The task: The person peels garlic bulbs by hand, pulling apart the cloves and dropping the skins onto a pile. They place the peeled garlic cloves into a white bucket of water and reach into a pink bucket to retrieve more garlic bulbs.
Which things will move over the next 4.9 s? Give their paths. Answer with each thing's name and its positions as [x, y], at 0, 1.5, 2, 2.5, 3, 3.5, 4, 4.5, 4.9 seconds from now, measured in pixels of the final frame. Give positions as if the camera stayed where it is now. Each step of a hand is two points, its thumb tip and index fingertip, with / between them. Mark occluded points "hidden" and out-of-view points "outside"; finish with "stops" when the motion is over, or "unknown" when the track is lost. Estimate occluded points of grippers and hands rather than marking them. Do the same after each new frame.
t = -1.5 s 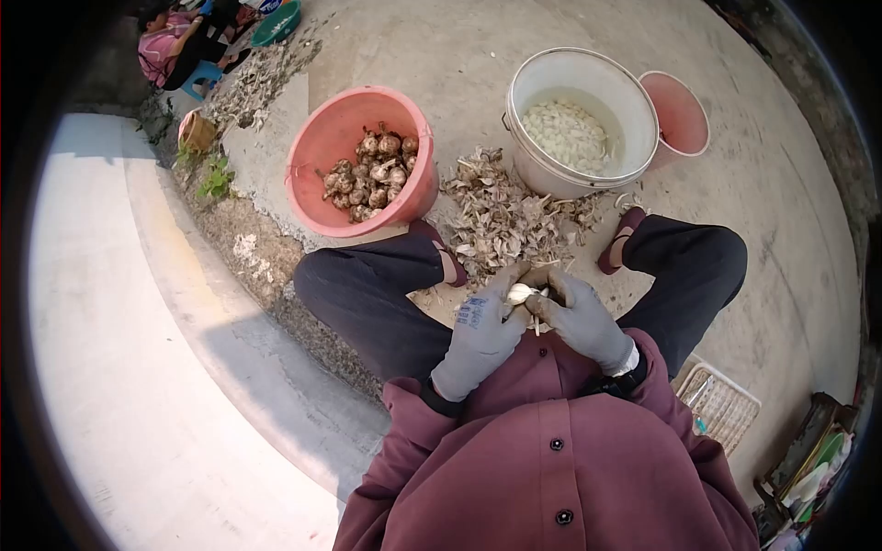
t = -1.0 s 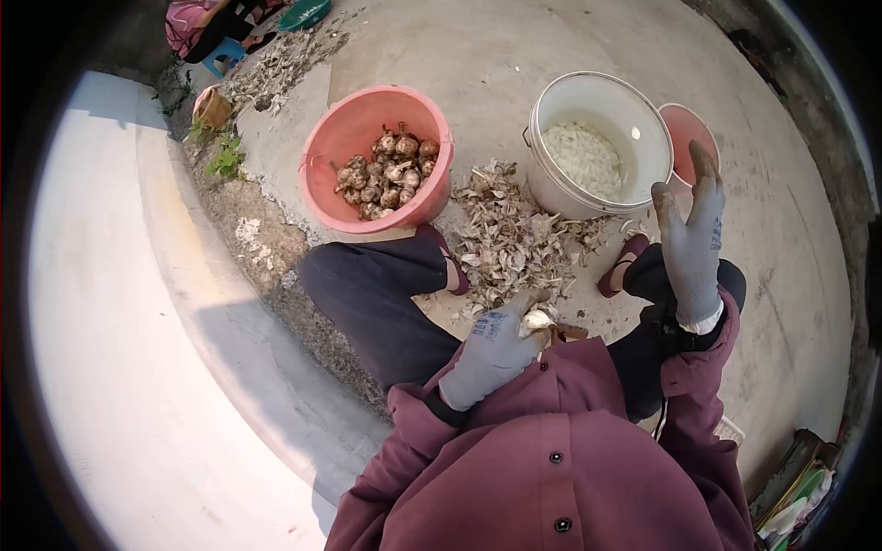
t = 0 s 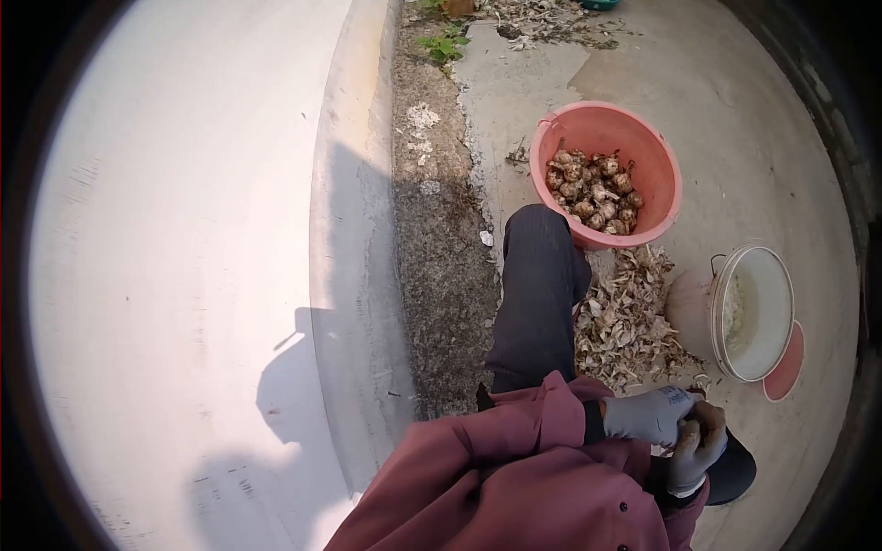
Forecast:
partly peeled garlic piece: hidden [663, 411] [669, 387] [695, 413] [715, 453] [691, 459] [667, 465] [657, 443] [655, 432]
left hand: [680, 442]/[694, 420] [646, 413]/[646, 393] [639, 399]/[643, 381] [631, 388]/[646, 367] [640, 403]/[647, 384] [622, 432]/[634, 420] [639, 458]/[661, 435] [648, 434]/[656, 425] [648, 422]/[651, 415]
right hand: [694, 423]/[700, 407] [710, 384]/[673, 381] [701, 384]/[685, 370] [712, 418]/[700, 391] [729, 460]/[724, 435] [700, 483]/[688, 481] [681, 461]/[669, 448] [685, 430]/[666, 406] [666, 430]/[648, 420]

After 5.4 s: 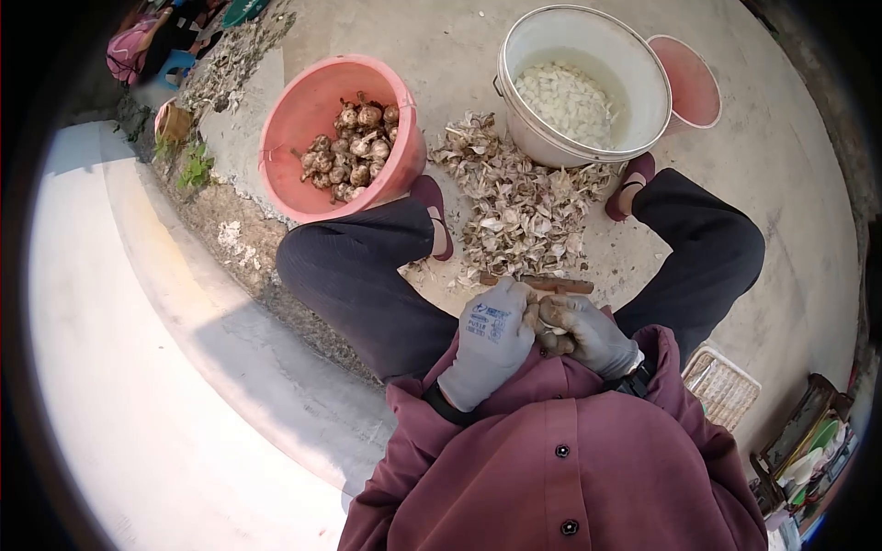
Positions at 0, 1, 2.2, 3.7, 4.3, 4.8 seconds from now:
garlic bulb with stem: hidden hidden [300, 140] hidden [551, 280] [531, 274]
left hand: [529, 310]/[530, 300] [409, 199]/[409, 165] [303, 139]/[292, 130] [587, 289]/[573, 245] [531, 278]/[532, 233] [539, 285]/[534, 238]
right hand: [547, 307]/[537, 327] [657, 101]/[663, 67] [535, 213]/[525, 191] [628, 305]/[621, 280] [608, 268]/[598, 259] [553, 284]/[547, 238]

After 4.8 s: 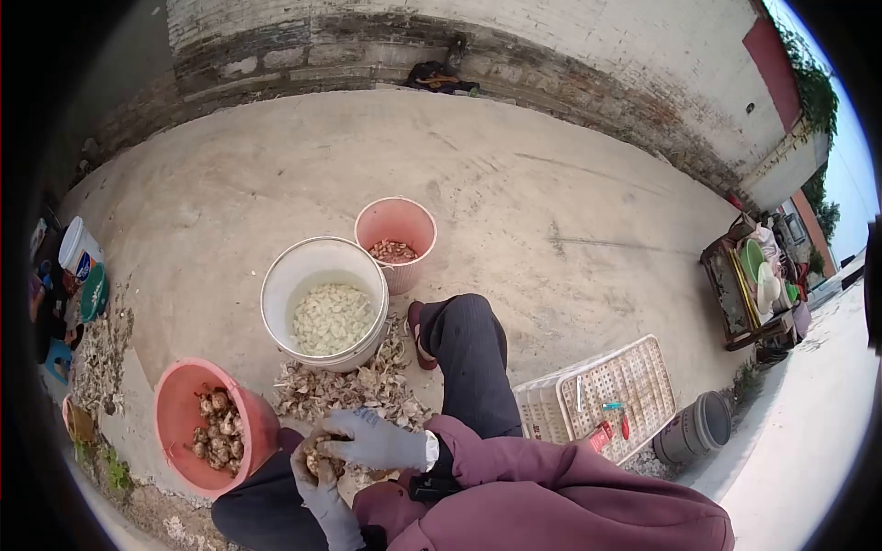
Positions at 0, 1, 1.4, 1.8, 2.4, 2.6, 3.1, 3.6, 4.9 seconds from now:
garlic bulb with stem: [320, 456] [330, 438] [327, 435] [338, 432] [361, 431] [369, 436] [366, 434] [345, 434] [361, 441]
left hand: [324, 459]/[315, 437] [309, 442]/[309, 438] [324, 444]/[317, 435] [315, 437]/[313, 430] [333, 435]/[334, 431] [323, 440]/[325, 433] [324, 432]/[326, 432] [362, 446]/[329, 417] [373, 453]/[342, 419]
right hand: [329, 454]/[315, 433] [351, 426]/[342, 427] [370, 426]/[363, 428] [362, 431]/[352, 394] [360, 441]/[350, 424] [371, 443]/[356, 422] [368, 447]/[353, 421] [360, 439]/[342, 414] [388, 420]/[385, 401]

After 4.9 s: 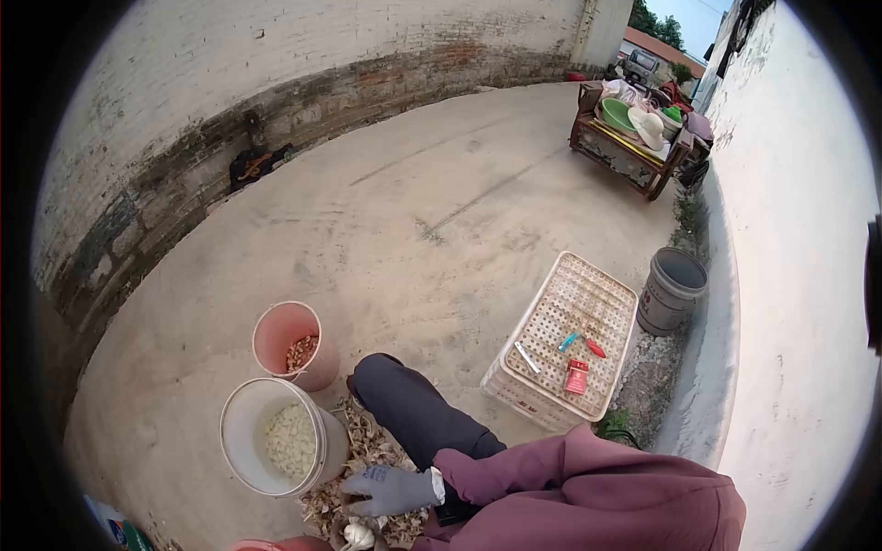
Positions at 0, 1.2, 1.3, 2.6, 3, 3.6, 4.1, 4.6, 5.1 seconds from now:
garlic bulb with stem: [358, 534] outside outside outside outside outside outside outside outside
left hand: [373, 537]/[334, 527] outside outside outside outside/[349, 546] outside outside/[357, 543] [388, 550]/[348, 544] outside
right hand: [354, 512]/[347, 497] [357, 545]/[348, 543] [354, 550]/[346, 547] outside [371, 549]/outside [355, 548]/outside [375, 548]/outside [363, 542]/[373, 545] [369, 542]/[372, 542]

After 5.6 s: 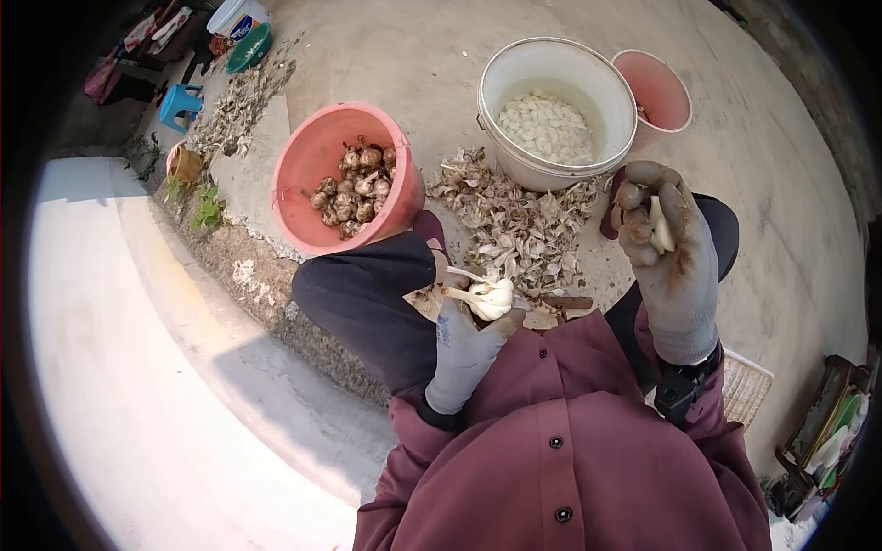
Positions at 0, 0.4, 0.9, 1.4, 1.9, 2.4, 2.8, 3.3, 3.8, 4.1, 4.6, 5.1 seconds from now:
garlic bulb with stem: [491, 298] [500, 287] [535, 317] [533, 317] [530, 307] [536, 312] [532, 306] [529, 291] [529, 298] [531, 300] [532, 300] [486, 273]
pair of peeled garlic cloves: hidden hidden hidden hidden hidden hidden hidden [563, 282] [567, 292] [565, 292] [575, 278] [584, 266]
left hand: [520, 311]/[493, 282] [528, 305]/[496, 263] [522, 330]/[532, 280] [535, 333]/[533, 286] [541, 325]/[522, 282] [550, 331]/[530, 288] [544, 321]/[522, 280] [540, 310]/[515, 266] [535, 312]/[529, 274] [534, 312]/[530, 280] [536, 304]/[522, 271] [481, 275]/[475, 254]
right hand: [684, 185]/[637, 168] [559, 236]/[559, 211] [546, 301]/[537, 305] [548, 302]/[540, 303] [546, 294]/[544, 295] [549, 291]/[536, 291] [552, 281]/[536, 284] [543, 279]/[536, 270] [552, 292]/[539, 286] [552, 297]/[542, 290] [548, 290]/[536, 284] [607, 226]/[573, 228]

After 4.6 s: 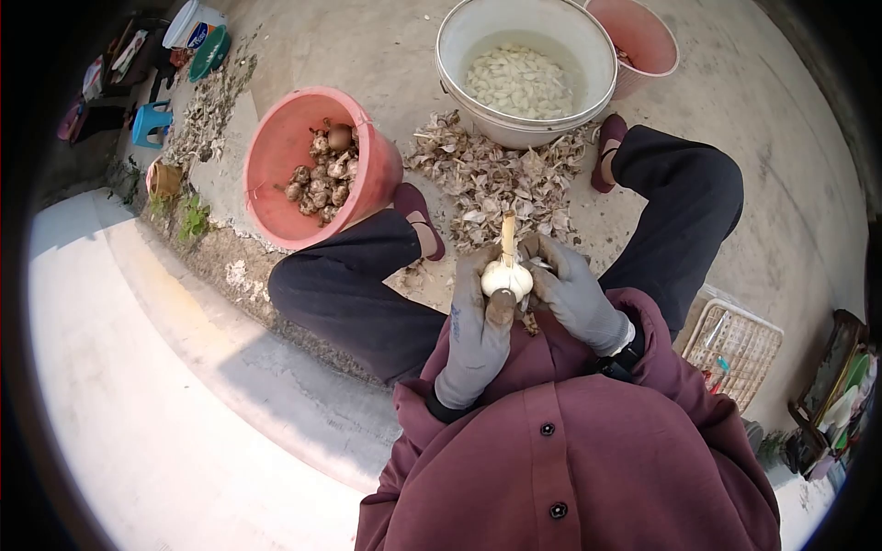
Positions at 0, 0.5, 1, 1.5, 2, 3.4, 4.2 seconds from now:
garlic bulb with stem: [506, 280] [450, 255] [467, 259] [468, 248] [500, 278] [487, 254] [470, 255]
pair of peeled garlic cloves: [555, 249] [566, 233] [589, 65] hidden hidden hidden hidden
left hand: [506, 288]/[492, 247] [442, 259]/[439, 234] [474, 267]/[458, 230] [452, 253]/[450, 218] [493, 282]/[481, 251] [464, 260]/[462, 233] [437, 256]/[448, 242]
right hand: [525, 266]/[511, 259] [590, 185]/[550, 191] [601, 23]/[570, 12] [500, 204]/[493, 199] [513, 254]/[506, 256] [556, 233]/[539, 228] [531, 209]/[495, 244]

